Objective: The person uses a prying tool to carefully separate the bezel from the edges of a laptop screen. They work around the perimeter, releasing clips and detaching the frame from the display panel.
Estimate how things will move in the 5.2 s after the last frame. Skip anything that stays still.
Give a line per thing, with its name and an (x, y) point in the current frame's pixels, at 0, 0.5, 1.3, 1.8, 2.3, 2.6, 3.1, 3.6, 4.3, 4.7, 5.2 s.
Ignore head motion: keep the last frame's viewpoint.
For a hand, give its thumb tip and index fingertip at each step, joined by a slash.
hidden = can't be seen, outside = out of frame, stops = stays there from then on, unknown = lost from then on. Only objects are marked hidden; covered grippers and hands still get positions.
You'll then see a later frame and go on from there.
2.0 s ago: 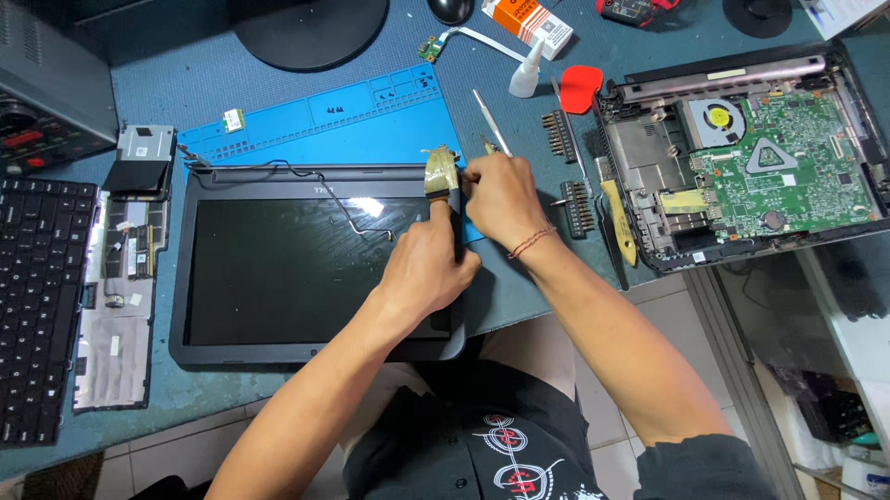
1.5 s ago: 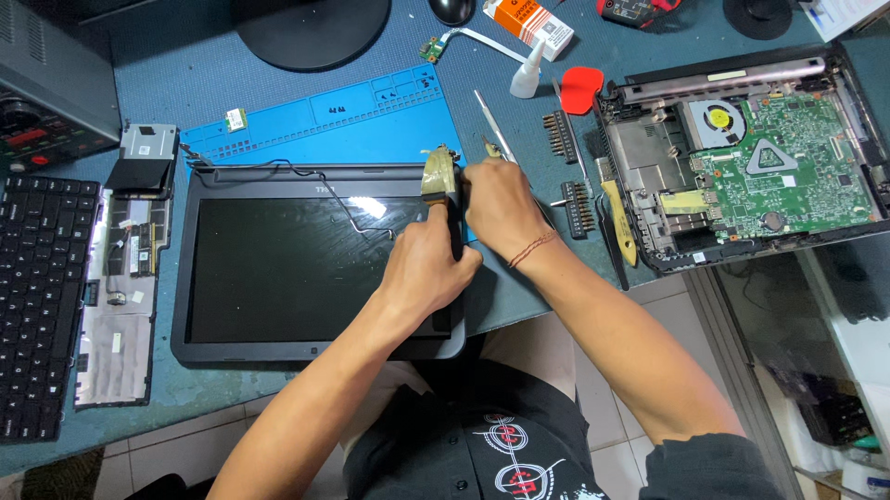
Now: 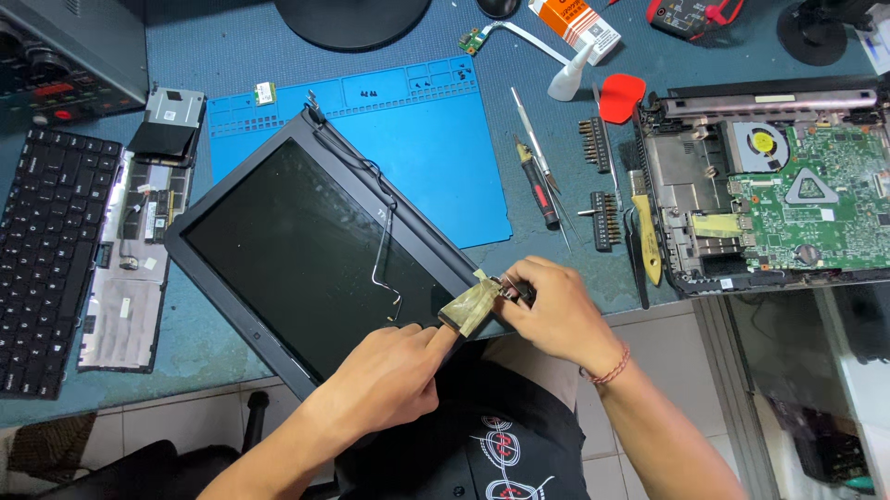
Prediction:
Dell laptop screen with dark bezel: (325, 267) (319, 265) (326, 267) (315, 273) (314, 276) (314, 277) (313, 274) (316, 267) (321, 263) (361, 268) (375, 258)
black-handled metal prying tool: (517, 290) (537, 285) (532, 356) (503, 364) (496, 371) (502, 359) (504, 358) (528, 314) (509, 350) (516, 340) (521, 339)
left hand: (417, 371)/(435, 356) (442, 374)/(443, 336) (464, 348)/(450, 333) (466, 336)/(448, 347) (468, 334)/(446, 336) (469, 335)/(445, 335) (472, 336)/(442, 333) (478, 330)/(442, 327) (446, 372)/(413, 366) (426, 388)/(389, 376) (480, 355)/(472, 303)
right hand: (497, 299)/(507, 298) (518, 294)/(504, 288) (516, 330)/(524, 295) (490, 337)/(497, 318) (489, 342)/(484, 320) (498, 338)/(511, 313) (498, 339)/(501, 315) (522, 319)/(503, 304) (500, 353)/(491, 335) (510, 342)/(497, 324) (515, 341)/(499, 325)

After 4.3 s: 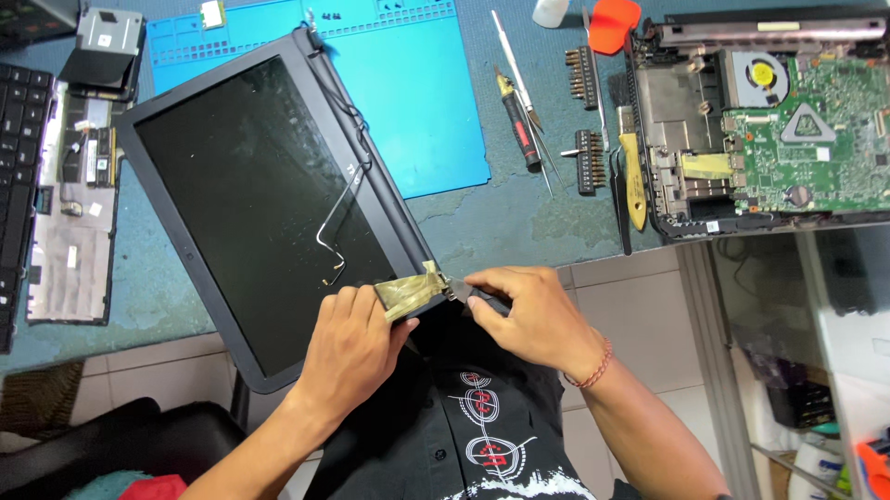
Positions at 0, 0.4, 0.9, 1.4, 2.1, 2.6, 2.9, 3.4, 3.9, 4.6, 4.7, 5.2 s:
Dell laptop screen with dark bezel: (275, 206) (313, 207) (331, 196) (333, 202) (264, 202) (266, 215) stops
black-handled metal prying tool: (481, 299) (488, 288) (495, 288) (497, 267) (492, 276) (429, 230) (406, 219) (372, 226) (357, 229) (422, 187) (433, 191) (436, 233)
left hand: (415, 321)/(381, 316) (388, 334)/(350, 323) (450, 304)/(440, 248) (398, 315)/(398, 266) (386, 320)/(370, 324) (392, 320)/(375, 323) (384, 324)/(372, 320) (383, 316)/(370, 322) (381, 314)/(368, 327) (378, 316)/(367, 318) (380, 319)/(367, 320) (385, 319)/(368, 320)
right hand: (471, 301)/(463, 283) (481, 290)/(469, 272) (487, 289)/(472, 274) (488, 269)/(475, 258) (474, 279)/(466, 266) (402, 246)/(414, 215) (383, 243)/(413, 204) (380, 242)/(404, 212) (375, 241)/(389, 232) (424, 194)/(414, 184) (429, 194)/(430, 193) (432, 236)/(429, 233)

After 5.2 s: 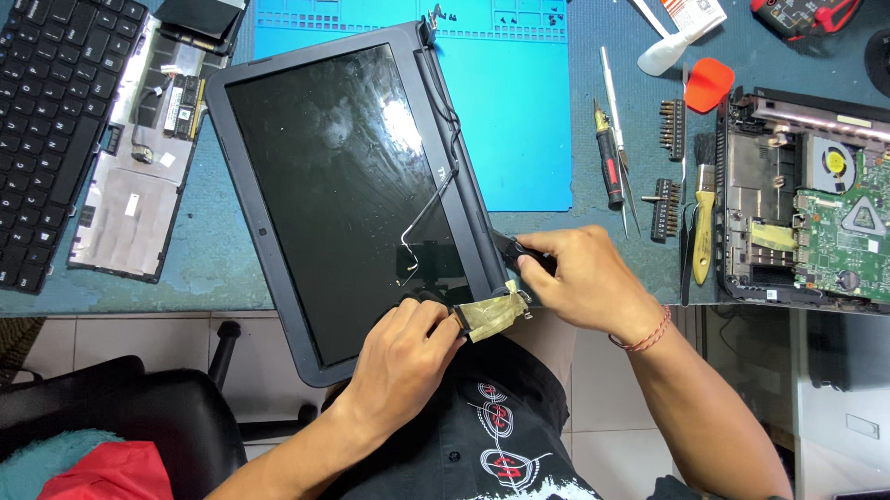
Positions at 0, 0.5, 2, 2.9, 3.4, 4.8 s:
black-handled metal prying tool: (527, 256) (521, 260) hidden (539, 240) (539, 196) (491, 207)
left hand: (457, 331)/(444, 330) (457, 329)/(444, 329) (460, 353)/(450, 329) (468, 237)/(464, 185) (444, 243)/(440, 177) (286, 251)/(254, 266)
right hand: (526, 259)/(515, 253) (526, 266)/(503, 236) (512, 271)/(510, 266) (492, 209)/(500, 243) (488, 144)/(493, 177) (474, 219)/(502, 227)

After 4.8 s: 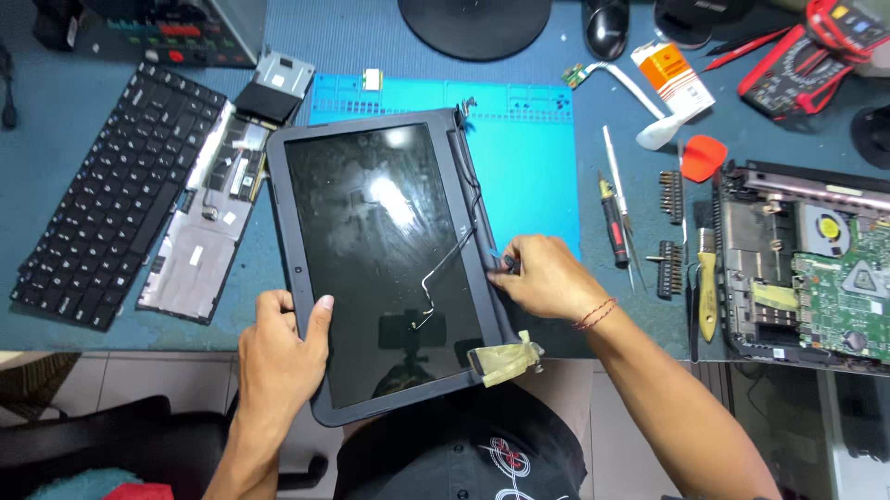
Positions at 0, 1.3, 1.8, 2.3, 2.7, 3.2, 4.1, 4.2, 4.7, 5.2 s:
Dell laptop screen with dark bezel: (385, 260) (435, 219) (431, 251) (428, 251) (428, 252) (422, 249) (419, 250) (420, 250) stops
black-handled metal prying tool: (506, 265) (582, 186) (572, 233) (581, 246) (569, 257) (558, 271) (539, 284) (530, 284) (503, 294) (475, 297)
left hand: (325, 301)/(295, 313) (382, 171)/(360, 138) (394, 174)/(373, 162) (418, 220)/(394, 176) (560, 345)/(520, 299) (547, 338)/(517, 304) (548, 338)/(517, 301) (545, 343)/(511, 304) (507, 347)/(461, 317) (496, 352)/(461, 312)
right hand: (491, 275)/(516, 283) (555, 204)/(580, 203) (555, 250)/(586, 260) (557, 256)/(600, 266) (592, 256)/(570, 254) (558, 267)/(557, 265) (539, 280)/(547, 273) (525, 283)/(532, 273) (501, 292)/(505, 286) (469, 293)/(476, 288)

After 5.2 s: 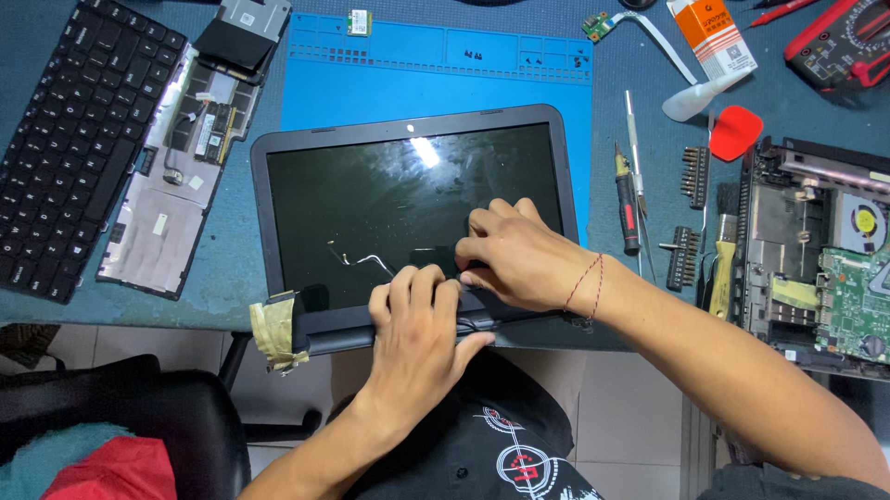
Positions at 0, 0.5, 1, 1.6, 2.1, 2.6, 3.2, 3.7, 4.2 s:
black-handled metal prying tool: (469, 279) (428, 284) (400, 291) (390, 292) (372, 292) (355, 293) (350, 295) hidden hidden
left hand: (488, 340)/(452, 297) (433, 345)/(389, 303) (426, 347)/(388, 305) (430, 344)/(365, 305) (429, 342)/(361, 305) (271, 421)/(231, 400) (301, 367)/(282, 309) (306, 363)/(293, 315) (314, 356)/(286, 311)
right hand: (462, 275)/(470, 269) (424, 282)/(437, 273) (401, 284)/(406, 283) (396, 284)/(398, 278) (375, 286)/(372, 281) (346, 293)/(358, 277) (357, 288)/(352, 277) (344, 289)/(342, 280) (315, 292)/(322, 285)

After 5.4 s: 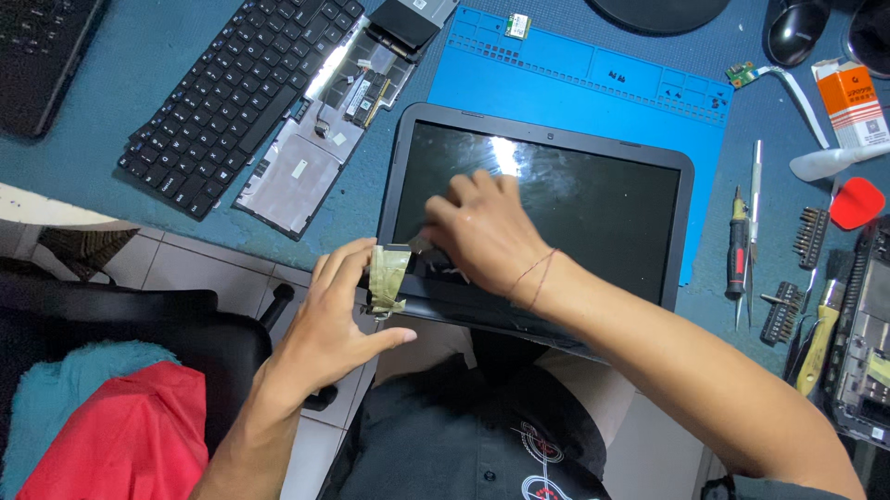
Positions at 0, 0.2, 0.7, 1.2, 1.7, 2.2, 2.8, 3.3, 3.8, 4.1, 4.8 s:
Dell laptop screen with dark bezel: (533, 231) (533, 232) (541, 229) (560, 202) (556, 201) (544, 196) (551, 193) (557, 194) (568, 196) stops
black-handled metal prying tool: (424, 242) (571, 170) (682, 290) (709, 261) (710, 271) (706, 265) (702, 267) (706, 312) (734, 332) (725, 375) (730, 375)
left hand: (406, 337)/(379, 253) (407, 336)/(384, 259) (369, 285)/(382, 261) (391, 221)/(389, 210) (397, 220)/(387, 215) (584, 314)/(593, 297) (632, 337)/(647, 292) (637, 343)/(652, 297) (639, 346)/(653, 299) (636, 345)/(652, 299) (645, 348)/(654, 300)
right hand: (431, 234)/(436, 222) (550, 173)/(576, 168) (662, 290)/(686, 302) (699, 268)/(717, 264) (695, 289)/(703, 275) (686, 283)/(705, 269) (696, 283)/(708, 273) (691, 328)/(691, 312) (723, 332)/(723, 326) (728, 376)/(728, 369) (731, 374)/(725, 362)

